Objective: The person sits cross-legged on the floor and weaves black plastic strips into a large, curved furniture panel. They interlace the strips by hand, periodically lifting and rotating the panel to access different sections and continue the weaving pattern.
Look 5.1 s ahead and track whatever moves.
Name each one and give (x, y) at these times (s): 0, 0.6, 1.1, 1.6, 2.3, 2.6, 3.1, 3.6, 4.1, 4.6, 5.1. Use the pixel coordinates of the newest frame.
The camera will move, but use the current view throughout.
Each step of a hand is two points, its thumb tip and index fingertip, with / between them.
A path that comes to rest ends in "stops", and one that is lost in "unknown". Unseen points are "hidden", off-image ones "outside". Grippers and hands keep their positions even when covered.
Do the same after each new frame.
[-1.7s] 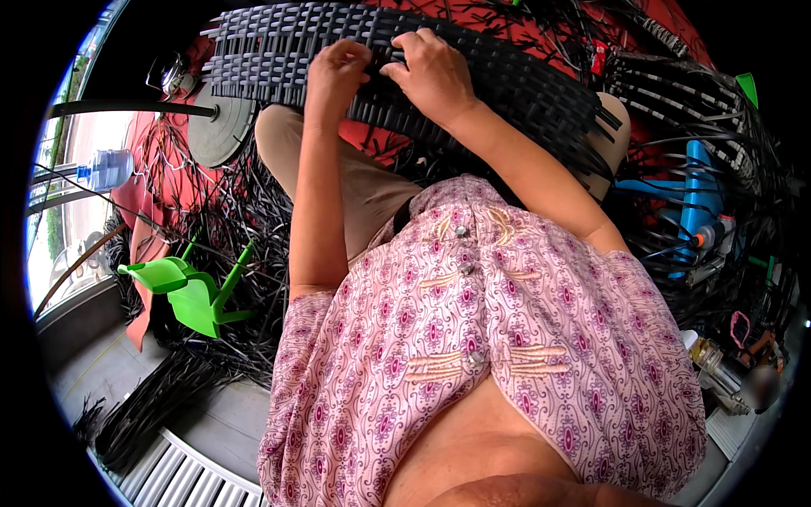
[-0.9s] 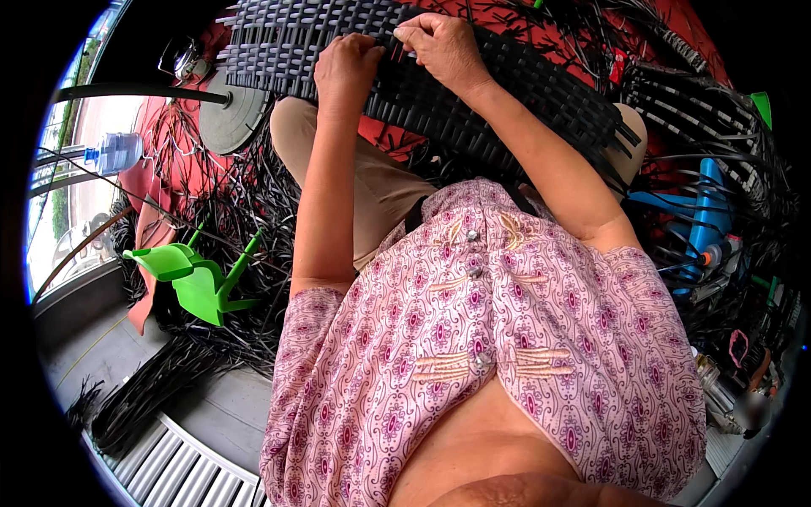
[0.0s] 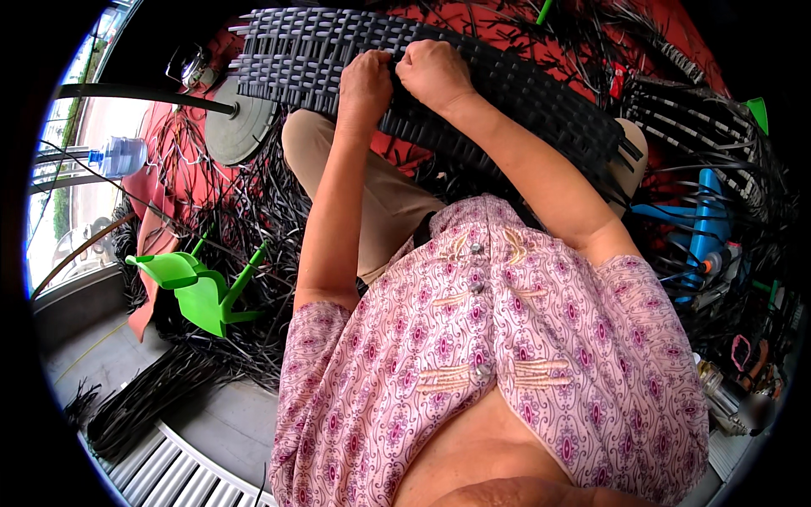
left hand: (384, 64)/(387, 60) (400, 60)/(401, 55) (397, 60)/(402, 54) (388, 57)/(387, 55) (319, 23)/(321, 24) (375, 57)/(363, 51) (374, 56)/(372, 56) (376, 56)/(376, 54) (379, 61)/(378, 52) (373, 57)/(371, 59) (302, 31)/(304, 36)
right hand: (403, 62)/(409, 64) (413, 57)/(422, 59) (410, 56)/(414, 60) (402, 60)/(412, 62) (355, 33)/(352, 34) (389, 28)/(387, 30) (398, 56)/(398, 47) (393, 60)/(399, 58) (399, 56)/(399, 55) (393, 63)/(394, 57) (332, 30)/(333, 19)

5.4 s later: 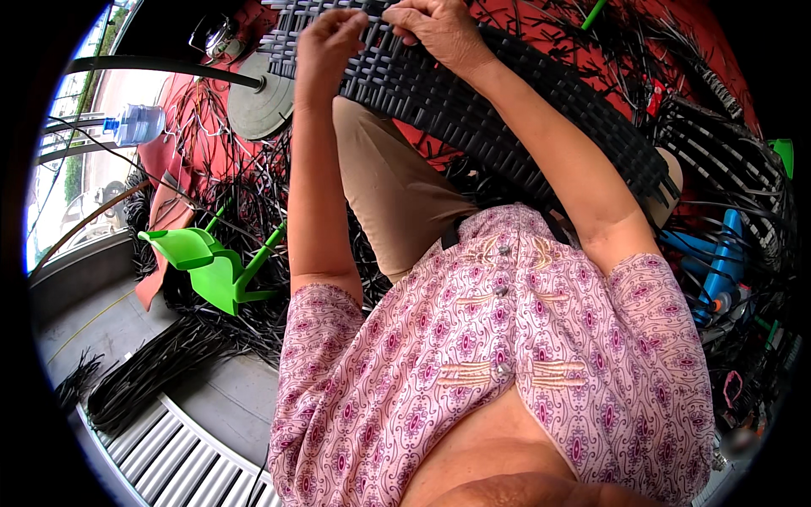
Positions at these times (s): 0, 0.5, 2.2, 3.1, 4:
curved black woven panel: (471, 94) (473, 94) (475, 89) (482, 79) (480, 74)
left hand: (363, 17)/(366, 21) (383, 39)/(380, 36) (393, 44)/(393, 43) (386, 44)/(395, 32) (386, 44)/(388, 38)
right hand: (392, 16)/(392, 22) (405, 31)/(413, 32) (409, 48)/(413, 45) (412, 38)/(407, 31) (406, 42)/(404, 35)

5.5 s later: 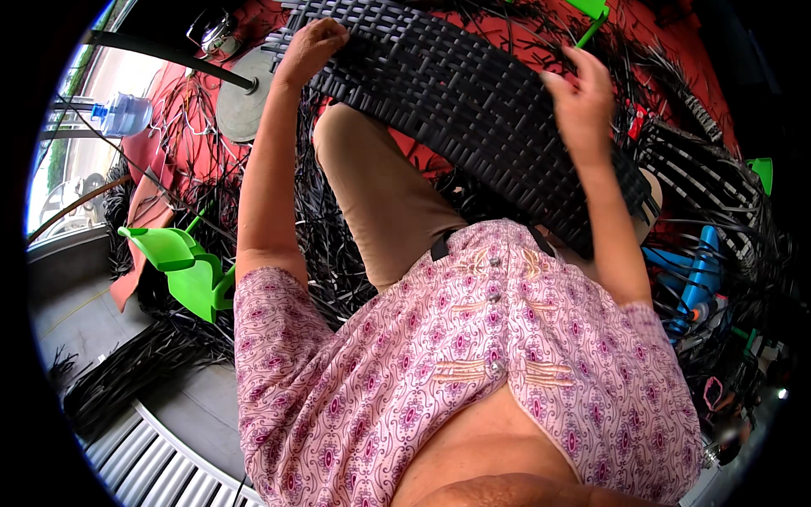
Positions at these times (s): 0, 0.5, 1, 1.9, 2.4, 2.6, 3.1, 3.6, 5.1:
curved black woven panel: (463, 104) (474, 120) (495, 103) (554, 123) (560, 127) (560, 126) (560, 129) (545, 125) (532, 121)
left hand: (341, 38)/(340, 35) (296, 27)/(297, 23) (300, 27)/(300, 25) (428, 109)/(424, 102) (441, 135)/(436, 128) (455, 133)/(455, 125) (480, 143)/(483, 136) (491, 85)/(491, 80) (488, 98)/(478, 89)
right hand: (547, 75)/(568, 53) (631, 166)/(625, 162) (642, 136)/(636, 130) (654, 105)/(663, 93) (459, 139)/(461, 126) (470, 144)/(474, 133) (489, 151)/(492, 137) (531, 109)/(524, 103) (503, 93)/(498, 88)

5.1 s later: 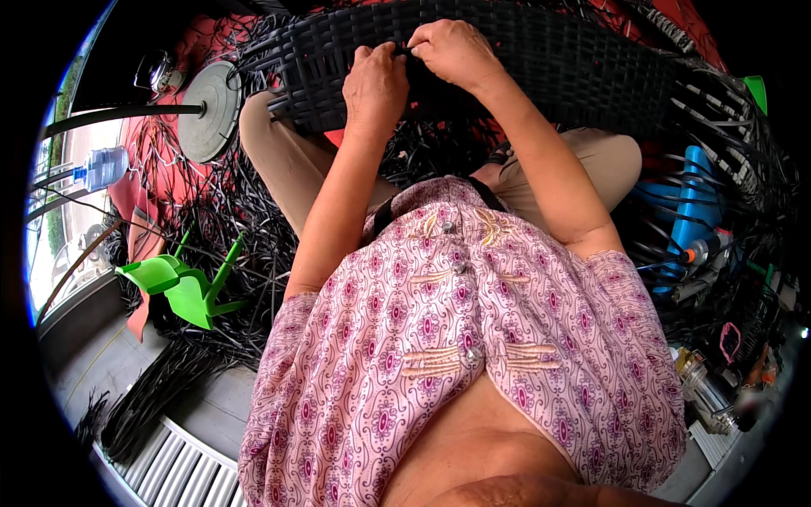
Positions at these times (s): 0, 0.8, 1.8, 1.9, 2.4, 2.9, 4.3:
curved black woven panel: (456, 66) (443, 65) (450, 64) (450, 64) (450, 64) (440, 65) (439, 61)
left hand: (401, 56)/(391, 49) (347, 58)/(347, 61) (362, 56)/(352, 54) (360, 56)/(351, 53) (358, 59)/(353, 57) (323, 69)/(323, 71) (323, 67)/(320, 63)
right hand: (415, 46)/(413, 42) (399, 55)/(398, 39) (378, 55)/(379, 44) (377, 58)/(377, 48) (377, 56)/(376, 56) (343, 65)/(342, 47) (338, 66)/(343, 65)

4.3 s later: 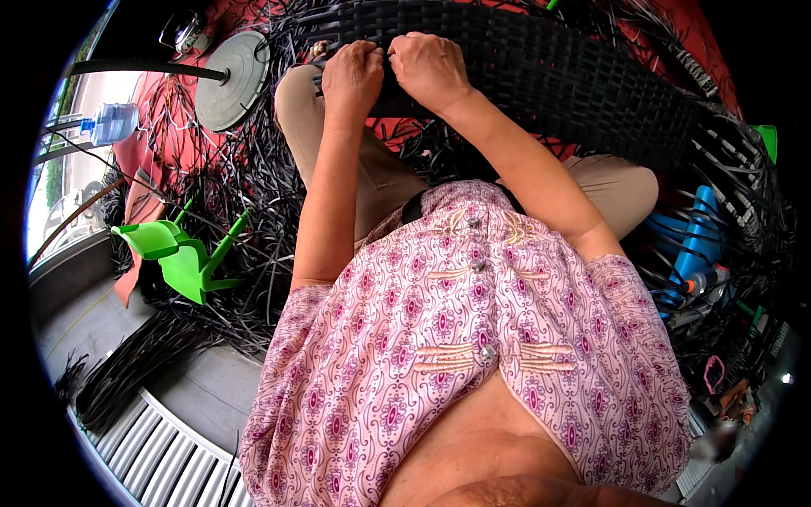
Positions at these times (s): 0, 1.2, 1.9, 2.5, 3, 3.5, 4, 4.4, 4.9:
curved black woven panel: (492, 68) (488, 67) (483, 65) (495, 71) (496, 72) (494, 70) (532, 69) stops
left hand: (376, 51)/(371, 47) (343, 54)/(332, 56) (336, 58)/(332, 49) (327, 57)/(328, 58) (323, 55)/(326, 55) (325, 53)/(327, 53) (303, 55)/(306, 56) (294, 59)/(295, 60) (288, 59)/(290, 60)
right hand: (393, 53)/(397, 53) (359, 50)/(364, 48) (356, 55)/(358, 55) (350, 74)/(357, 61) (404, 93)/(412, 59) (397, 82)/(411, 63) (384, 85)/(393, 54) stops

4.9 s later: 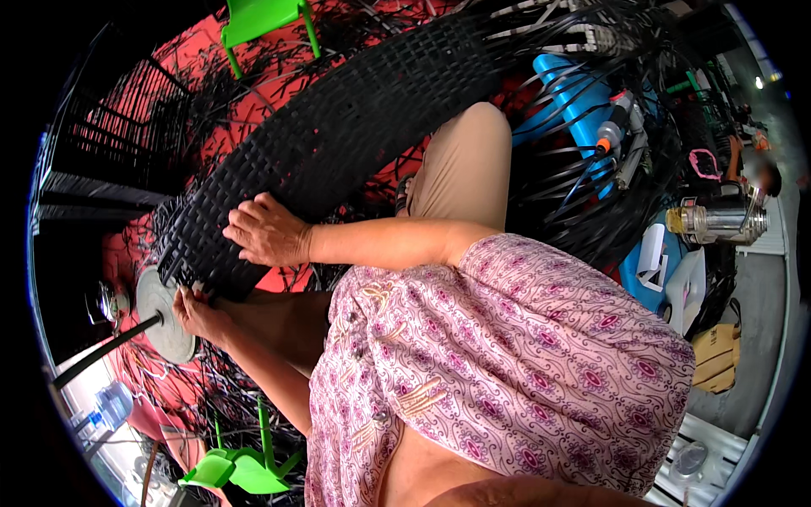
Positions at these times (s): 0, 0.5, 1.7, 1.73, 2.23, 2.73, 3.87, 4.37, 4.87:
curved black woven panel: (323, 139) (294, 178) (300, 166) (303, 163) (308, 158) (313, 155) (325, 145) (329, 140) (327, 137)
left hand: (180, 289)/(182, 288) (186, 290)/(186, 289) (265, 222)/(249, 205) (265, 221)/(250, 204) (262, 225)/(248, 209) (260, 225)/(245, 209) stops
right hand: (246, 257)/(228, 232) (249, 251)/(237, 230) (284, 211)/(270, 184) (281, 209)/(268, 183) (313, 174)/(307, 149) (321, 155)/(322, 139) (365, 128)/(365, 107) (393, 103)/(399, 84) (401, 104)/(407, 85)

